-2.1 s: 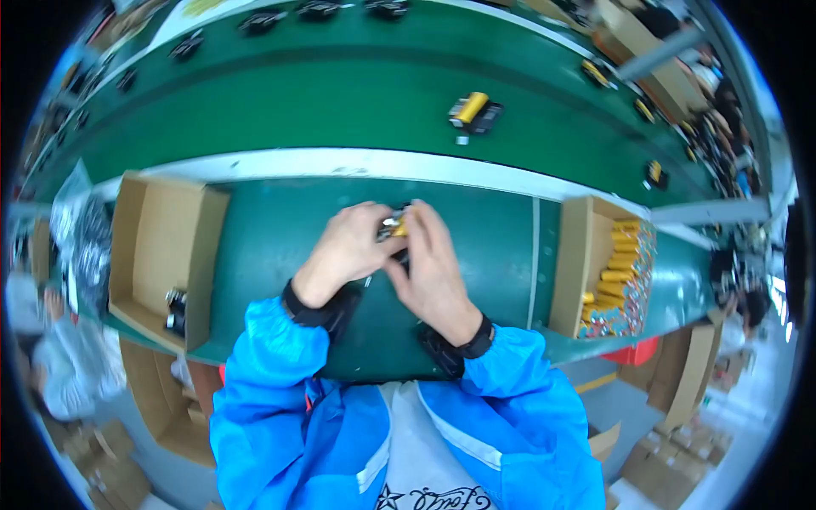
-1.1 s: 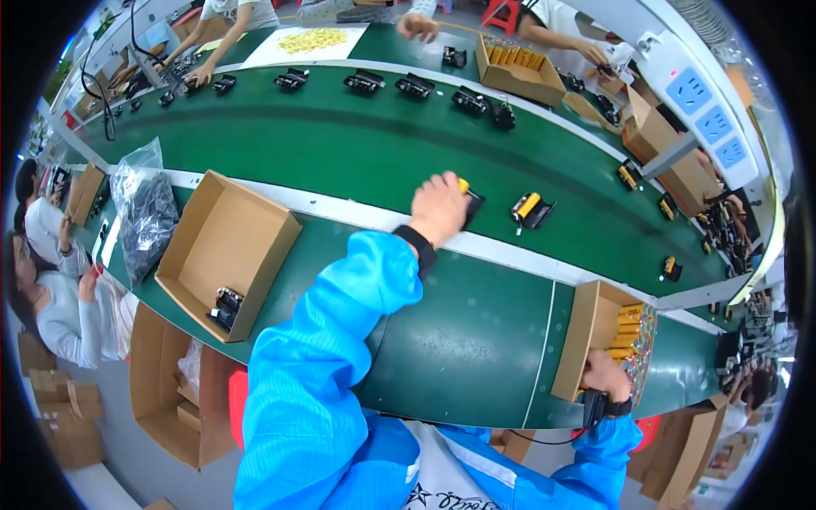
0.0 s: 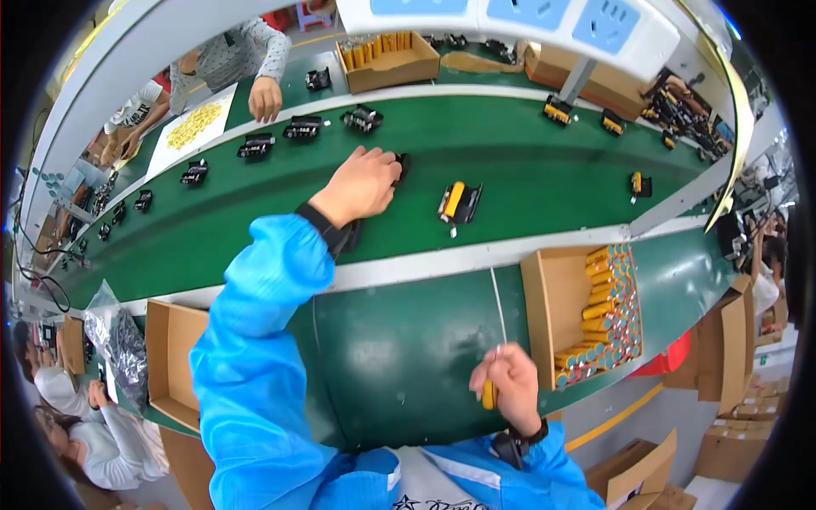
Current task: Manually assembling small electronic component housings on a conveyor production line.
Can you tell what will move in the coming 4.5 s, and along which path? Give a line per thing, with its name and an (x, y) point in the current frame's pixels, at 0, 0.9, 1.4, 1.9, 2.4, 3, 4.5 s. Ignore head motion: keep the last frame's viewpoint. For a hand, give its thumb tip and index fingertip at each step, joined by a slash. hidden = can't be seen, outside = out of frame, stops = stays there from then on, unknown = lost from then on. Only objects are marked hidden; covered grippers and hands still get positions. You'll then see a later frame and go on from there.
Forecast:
black plastic housing: (398, 167) (353, 364) (359, 358) (363, 358) (366, 352) (368, 350) (378, 339)
yellow cylindrical battery: (490, 393) (421, 398) (385, 398) (391, 419) (406, 381) (406, 379) (400, 344)
left hand: (391, 183)/(390, 180) (382, 391)/(377, 383) (362, 368)/(348, 336) (362, 369)/(345, 330) (364, 364)/(353, 339) (364, 361)/(354, 341) (376, 361)/(358, 344)
right hand: (495, 357)/(483, 359) (388, 390)/(389, 387) (372, 370)/(369, 377) (369, 381)/(366, 389) (372, 348)/(374, 344) (371, 347)/(371, 343) (379, 367)/(375, 352)

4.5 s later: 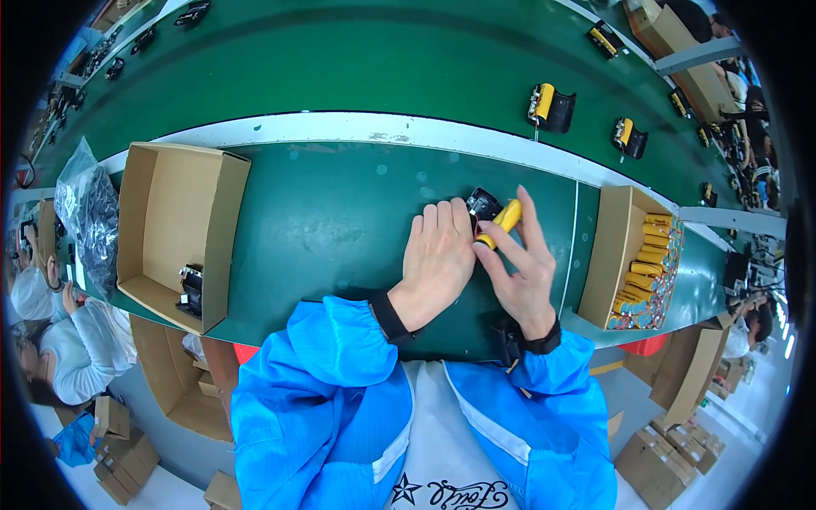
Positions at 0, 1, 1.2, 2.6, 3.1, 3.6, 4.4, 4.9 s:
black plastic housing: (481, 210) (480, 223) (488, 229) (598, 239) (619, 120) (603, 133) stops
yellow cylindrical battery: (500, 224) (488, 226) (489, 228) (597, 221) (610, 99) (596, 119) stops
black plastic housing: hidden hidden hidden (360, 13) (360, 13) (377, 16) (448, 189) (448, 189)
yellow cylindrical battery: hidden hidden hidden hidden hidden (643, 299) (520, 338) (493, 329)
left hand: (471, 238)/(456, 210) (443, 247)/(458, 227) (446, 247)/(465, 216) (518, 227)/(515, 193) (535, 113)/(519, 88) (382, 37)/outside (489, 295)/(515, 260) (478, 291)/(482, 263)
right hand: (486, 247)/(491, 225) (466, 246)/(475, 219) (459, 244)/(482, 208) (645, 297)/(651, 286) (638, 301)/(640, 300) (645, 307)/(650, 295) (544, 301)/(505, 266) (486, 303)/(469, 300)

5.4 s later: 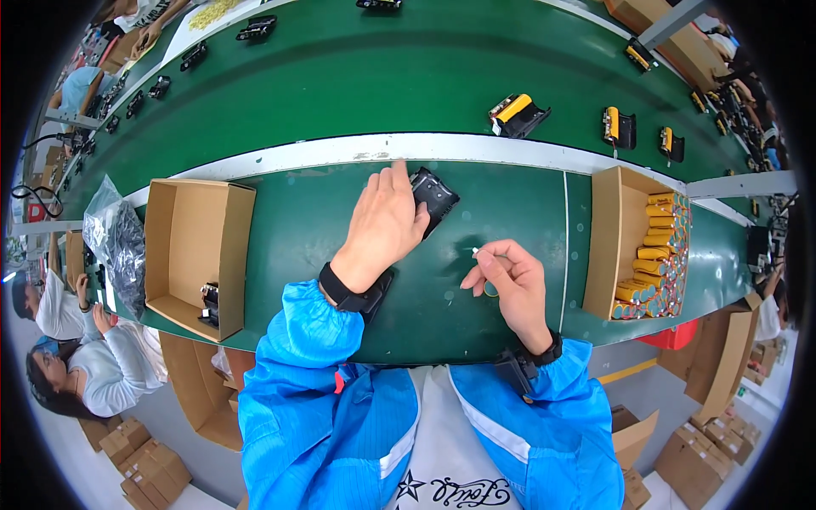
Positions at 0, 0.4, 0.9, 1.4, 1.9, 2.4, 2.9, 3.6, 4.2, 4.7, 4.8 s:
black plastic housing: (431, 199) (437, 206) (428, 200) (424, 197) (427, 201) (422, 210) (417, 201) (395, 214) (396, 206) (465, 190) (476, 193)
yellow cylindrical battery: (492, 287) (456, 293) (429, 258) (428, 247) (429, 245) (449, 214) (407, 213) (396, 216) (396, 200) (457, 184) (474, 182)
left hand: (423, 204)/(397, 162) (429, 213)/(411, 174) (419, 214)/(407, 186) (417, 211)/(405, 185) (423, 215)/(405, 193) (426, 224)/(404, 204) (421, 224)/(404, 204) (387, 244)/(400, 225) (403, 218)/(402, 194) (441, 215)/(424, 194) (447, 206)/(435, 182)
right hand: (485, 253)/(474, 257) (443, 240)/(434, 248) (423, 205)/(423, 198) (420, 197)/(422, 192) (435, 216)/(441, 201) (467, 226)/(462, 200) (422, 235)/(419, 211) (414, 235)/(418, 202) (411, 230)/(420, 189) (468, 238)/(480, 202) (542, 252)/(550, 231)

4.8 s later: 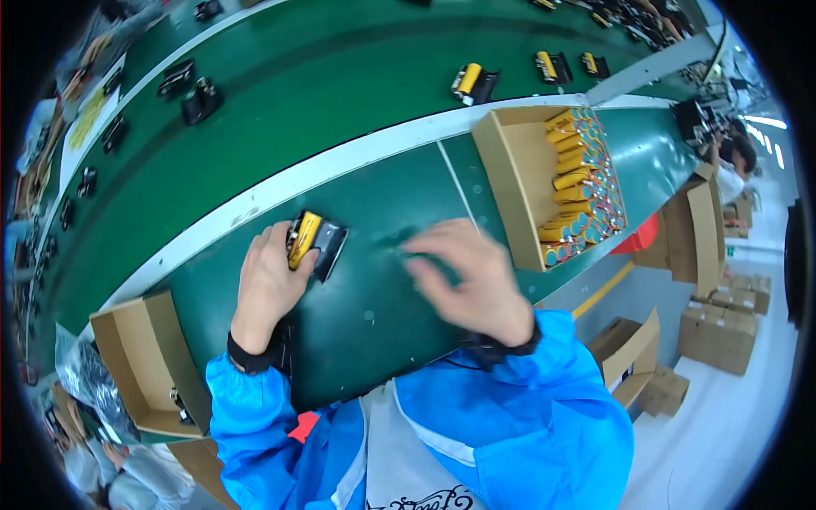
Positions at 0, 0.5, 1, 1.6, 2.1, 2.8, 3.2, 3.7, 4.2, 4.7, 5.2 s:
black plastic housing: (318, 245) (213, 119) (229, 157) stops
yellow cylindrical battery: (305, 240) (202, 107) (223, 150) stops
black plastic housing: (200, 101) (200, 101) (198, 86) (278, 299) (271, 312) (292, 289) (317, 262) (318, 261) (324, 258) (332, 255) (332, 256)
yellow cylindrical battery: hidden (566, 244) (570, 255) (619, 257) (375, 361) (379, 329) (380, 315) (382, 300) (384, 300) (371, 283) (379, 231)
left hand: (316, 253)/(294, 235) (253, 131)/(237, 125) (186, 118)/(189, 104) (302, 320)/(295, 304) (312, 352)/(323, 340) (296, 293)/(280, 255) (320, 276)/(294, 250) (316, 279)/(294, 254) (316, 279)/(298, 259) (318, 278)/(294, 266) (327, 279)/(298, 275)
right hand: (421, 268)/(417, 245) (566, 289)/(569, 262) (567, 270)/(564, 252) (609, 263)/(623, 240) (349, 381)/(319, 380) (335, 310)/(323, 316) (323, 266)/(320, 266) (318, 265)/(314, 259) (315, 263)/(313, 261) (347, 298)/(345, 269) (358, 266)/(345, 240)

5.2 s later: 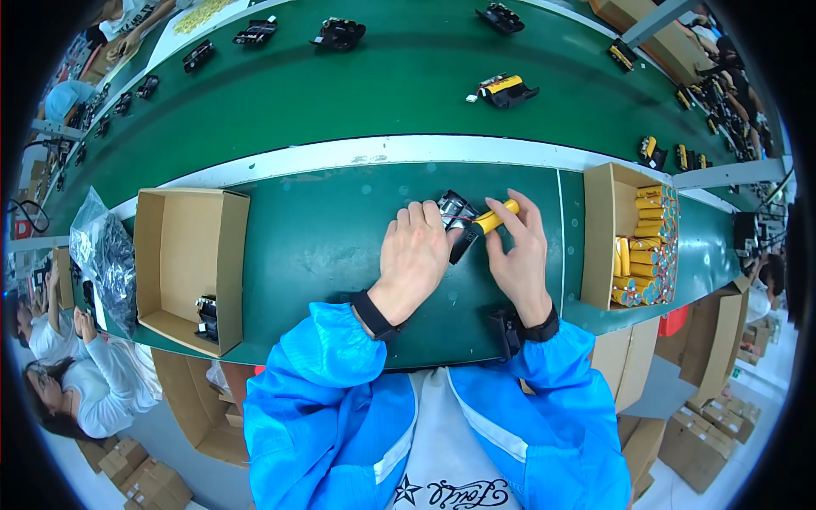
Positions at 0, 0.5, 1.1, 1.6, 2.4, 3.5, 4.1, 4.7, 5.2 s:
black plastic housing: (458, 218) (448, 209) (433, 218) (438, 213) (453, 202) (491, 96) stops
yellow cylindrical battery: (496, 215) (458, 217) (448, 219) (442, 210) (455, 201) (490, 89) stops
black plastic housing: (339, 34) (339, 34) (339, 34) (339, 34) (339, 34) (454, 11) (485, 151) (450, 231) (445, 229)
yellow cylindrical battery: hidden hidden hidden hidden hidden (682, 270) (644, 268) (480, 298) (460, 282)
left hand: (452, 234)/(429, 219) (439, 238)/(425, 217) (405, 256)/(421, 231) (404, 238)/(426, 197) (450, 216)/(439, 193) (439, 44)/(434, 35) (458, 189)/(454, 187) (454, 258)/(453, 244) (435, 244)/(427, 210)
right hand: (488, 233)/(490, 206) (442, 240)/(444, 216) (435, 238)/(444, 209) (425, 233)/(451, 188) (446, 231)/(473, 184) (676, 270)/(669, 255) (649, 251)/(626, 249) (471, 261)/(456, 264) (444, 235)/(443, 230)

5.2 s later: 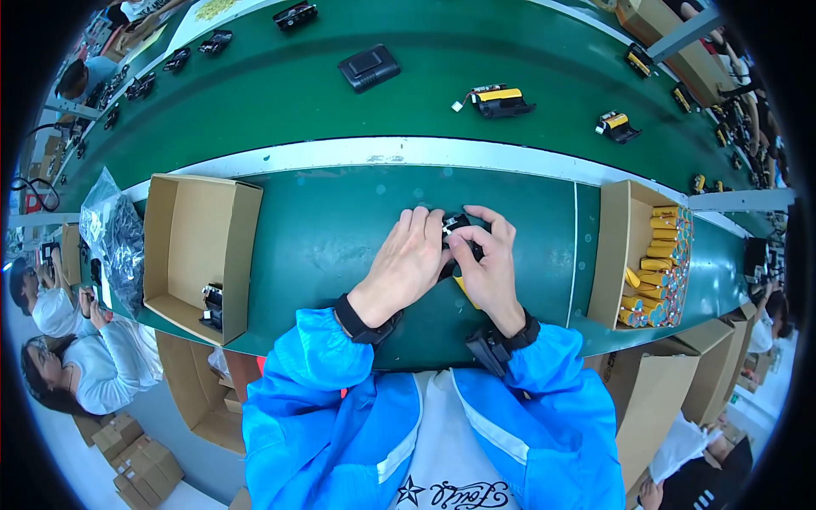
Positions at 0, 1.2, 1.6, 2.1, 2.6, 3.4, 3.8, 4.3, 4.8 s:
black plastic housing: (455, 236) (449, 236) (445, 236) (436, 230) (431, 234) (421, 232) (449, 227) (469, 228) (471, 225)
yellow cylindrical battery: (467, 291) (458, 277) (475, 244) (460, 245) (442, 240) (427, 228) (446, 224) (467, 229) (475, 224)
left hand: (444, 250)/(439, 216) (440, 250)/(423, 214) (442, 251)/(419, 219) (434, 251)/(411, 218) (416, 260)/(408, 222) (407, 247)/(411, 215) (446, 239)/(441, 206) (463, 242)/(463, 203) (472, 242)/(468, 200)
right hand: (454, 242)/(454, 237) (463, 293)/(464, 270) (466, 264)/(465, 235) (448, 271)/(449, 237) (431, 262)/(431, 240) (419, 255)/(434, 209) (443, 253)/(467, 202) (466, 262)/(493, 203) (470, 258)/(504, 203)

